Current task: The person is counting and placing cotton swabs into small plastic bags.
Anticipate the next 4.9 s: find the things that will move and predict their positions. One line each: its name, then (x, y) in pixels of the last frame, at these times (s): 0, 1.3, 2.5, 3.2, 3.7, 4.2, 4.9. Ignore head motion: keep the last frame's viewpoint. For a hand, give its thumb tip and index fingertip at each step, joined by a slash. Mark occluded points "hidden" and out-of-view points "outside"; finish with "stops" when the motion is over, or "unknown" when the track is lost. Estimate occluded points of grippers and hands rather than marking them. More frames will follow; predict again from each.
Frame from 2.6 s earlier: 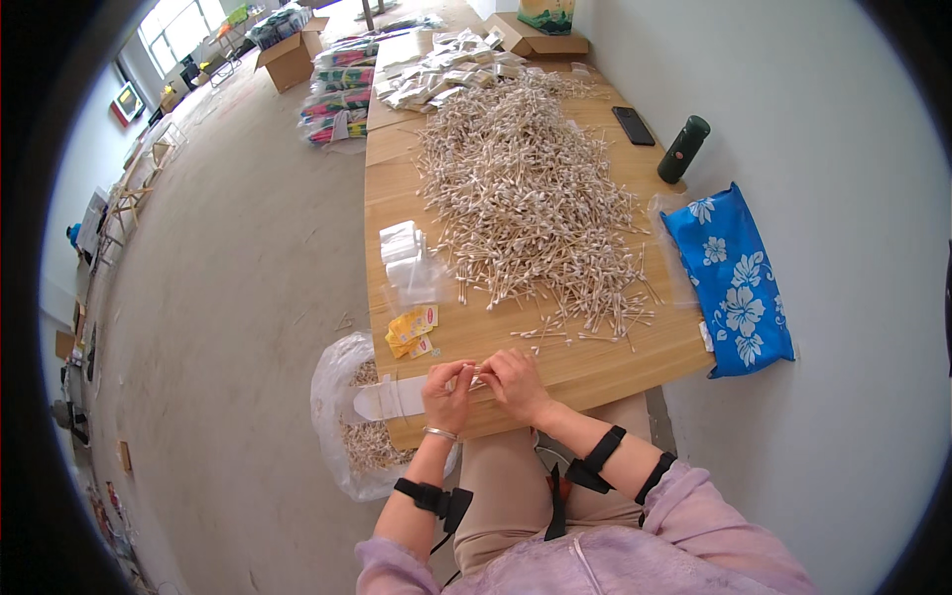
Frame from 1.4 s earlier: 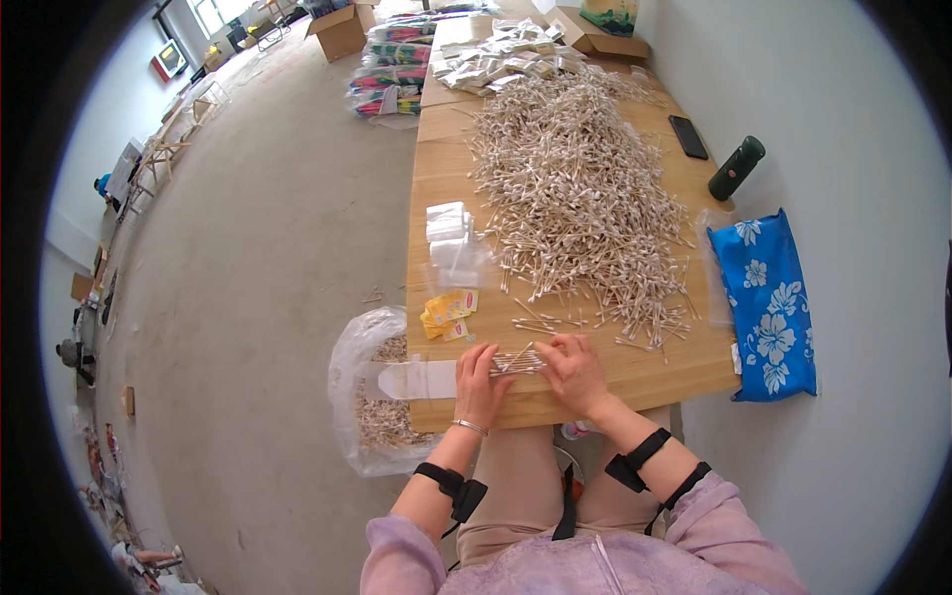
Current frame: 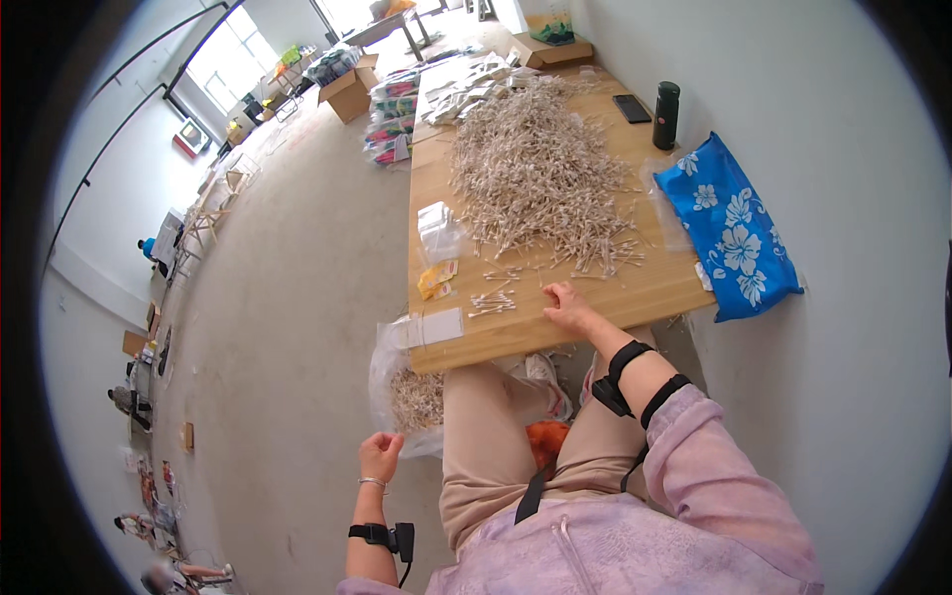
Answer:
left hand: (399, 434)/(396, 440) (459, 382)/(452, 370) (485, 397)/(469, 344) (427, 320)/(423, 309) (428, 318)/(425, 319) (429, 318)/(426, 321) (504, 315)/(502, 294)
right hand: (545, 309)/(546, 291) (543, 329)/(540, 313) (538, 452)/(521, 454) (578, 330)/(576, 316) (583, 327)/(586, 308) (581, 328)/(586, 310) (546, 265)/(545, 259)

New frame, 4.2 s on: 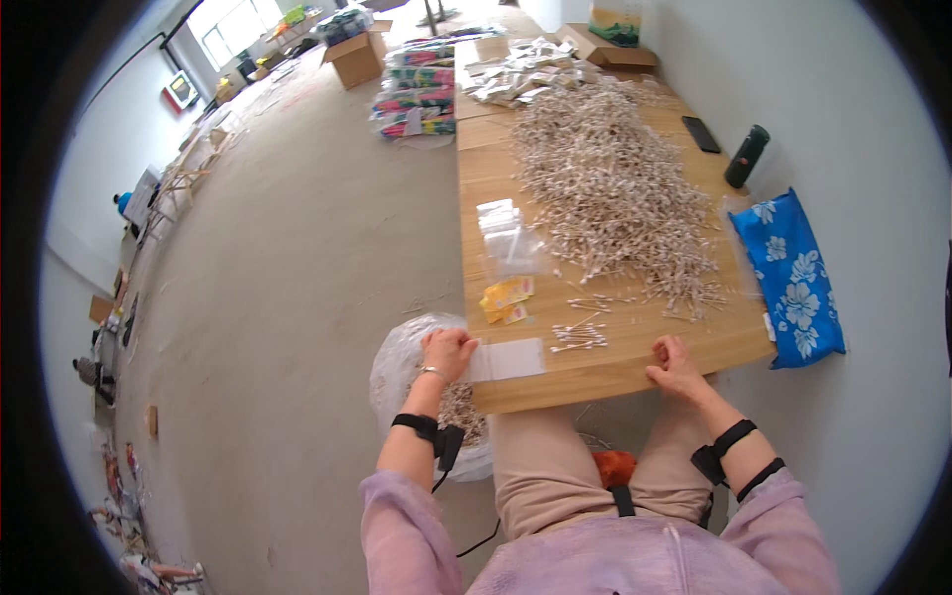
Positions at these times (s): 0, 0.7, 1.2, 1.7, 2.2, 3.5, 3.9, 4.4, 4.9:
left hand: (472, 346)/(466, 348) (572, 353)/(574, 329) (571, 355)/(574, 341) (574, 355)/(548, 310) (567, 356)/(555, 321) (533, 349)/(529, 324) stops
right hand: (649, 370)/(655, 351) (616, 299)/(616, 293) (594, 306)/(595, 301) (593, 311)/(592, 308) (608, 307)/(604, 300) (570, 376)/(578, 325) (569, 390)/(574, 338) (566, 393)/(569, 343) (570, 359)/(573, 317)

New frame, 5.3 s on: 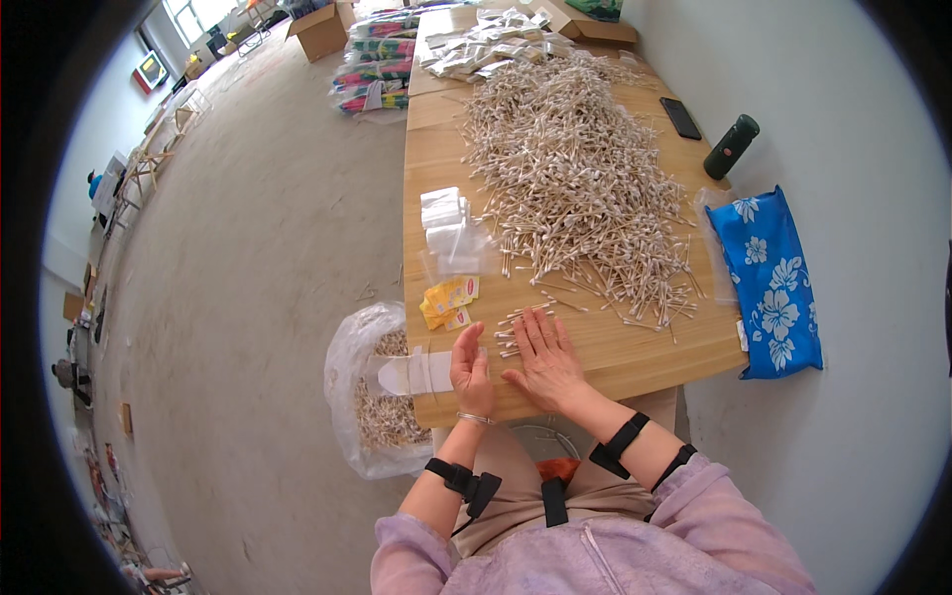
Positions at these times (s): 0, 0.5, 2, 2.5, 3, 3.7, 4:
left hand: (480, 353)/(471, 325) (481, 355)/(474, 326) (488, 342)/(479, 317) (476, 332)/(472, 309) (465, 330)/(462, 309) (477, 331)/(474, 309) (480, 330)/(479, 309)
right hand: (506, 376)/(518, 324) (511, 392)/(523, 339) (539, 345)/(536, 322) (505, 397)/(515, 339) (520, 378)/(527, 324) (534, 309)/(530, 307) (554, 330)/(551, 319)

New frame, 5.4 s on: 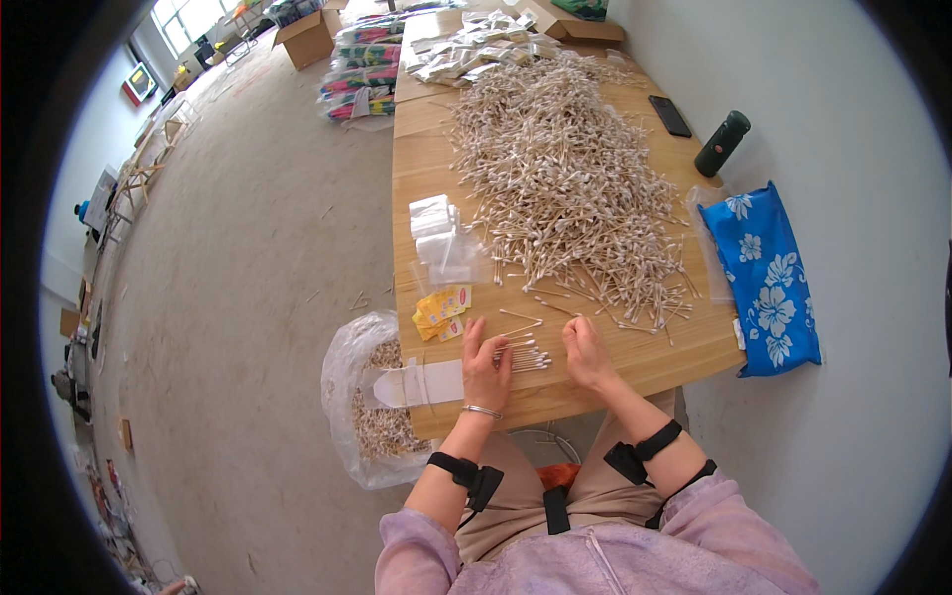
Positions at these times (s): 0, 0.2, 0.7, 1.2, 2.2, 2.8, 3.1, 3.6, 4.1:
left hand: (508, 350)/(506, 343) (518, 346)/(518, 339) (512, 327)/(510, 324) (504, 344)/(511, 341) (516, 373)/(502, 338) (501, 357)/(486, 327) (486, 349)/(472, 324) (473, 347)/(472, 324) unknown
right hand: (566, 330)/(566, 332) (565, 362)/(575, 367) (526, 360)/(531, 349) (512, 377)/(511, 375) (541, 364)/(543, 350) (539, 334)/(532, 320) (533, 344)/(523, 332) (534, 341)/(536, 310) (502, 387)/(514, 334)

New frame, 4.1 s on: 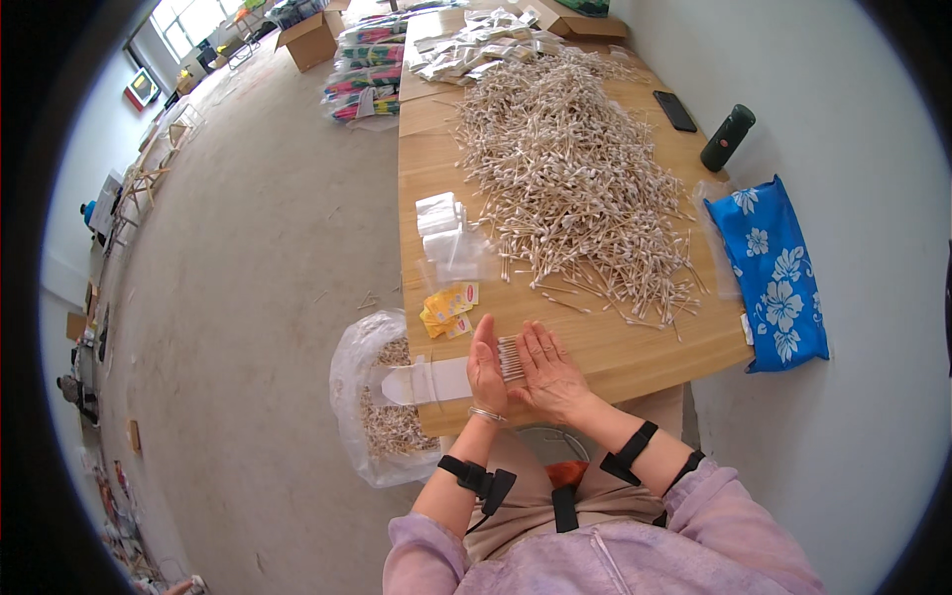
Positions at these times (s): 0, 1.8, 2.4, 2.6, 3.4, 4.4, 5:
right hand: (512, 384)/(524, 331) (535, 354)/(528, 336) (554, 346)/(553, 317) (576, 380)/(564, 367) unknown

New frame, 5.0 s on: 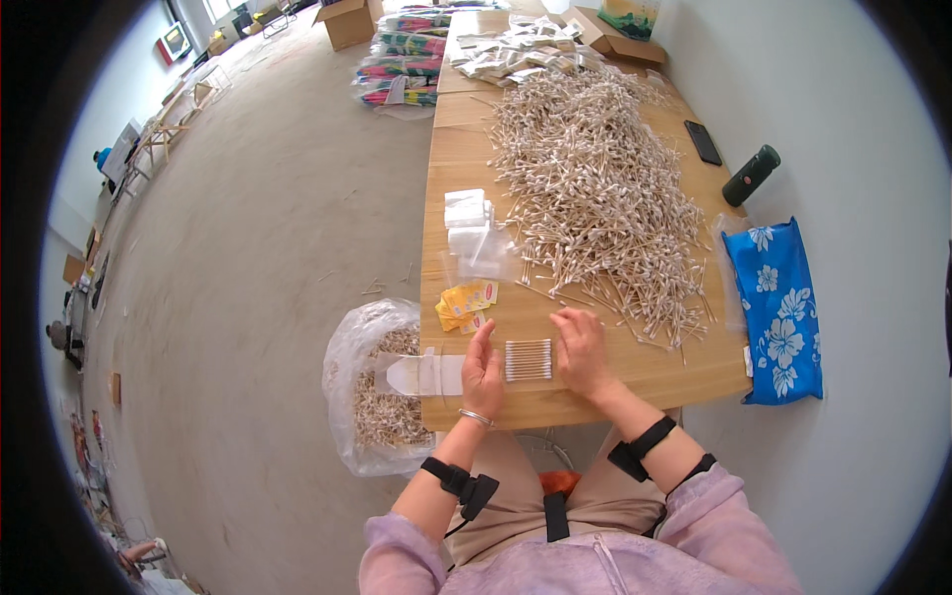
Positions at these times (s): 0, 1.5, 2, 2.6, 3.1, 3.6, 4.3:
left hand: (496, 352)/(490, 324) (469, 346)/(472, 325) unknown
right hand: (562, 338)/(555, 315) (535, 351)/(522, 336) (542, 345)/(535, 323) (532, 354)/(526, 332) (539, 354)/(545, 321) (498, 395)/(520, 344) unknown

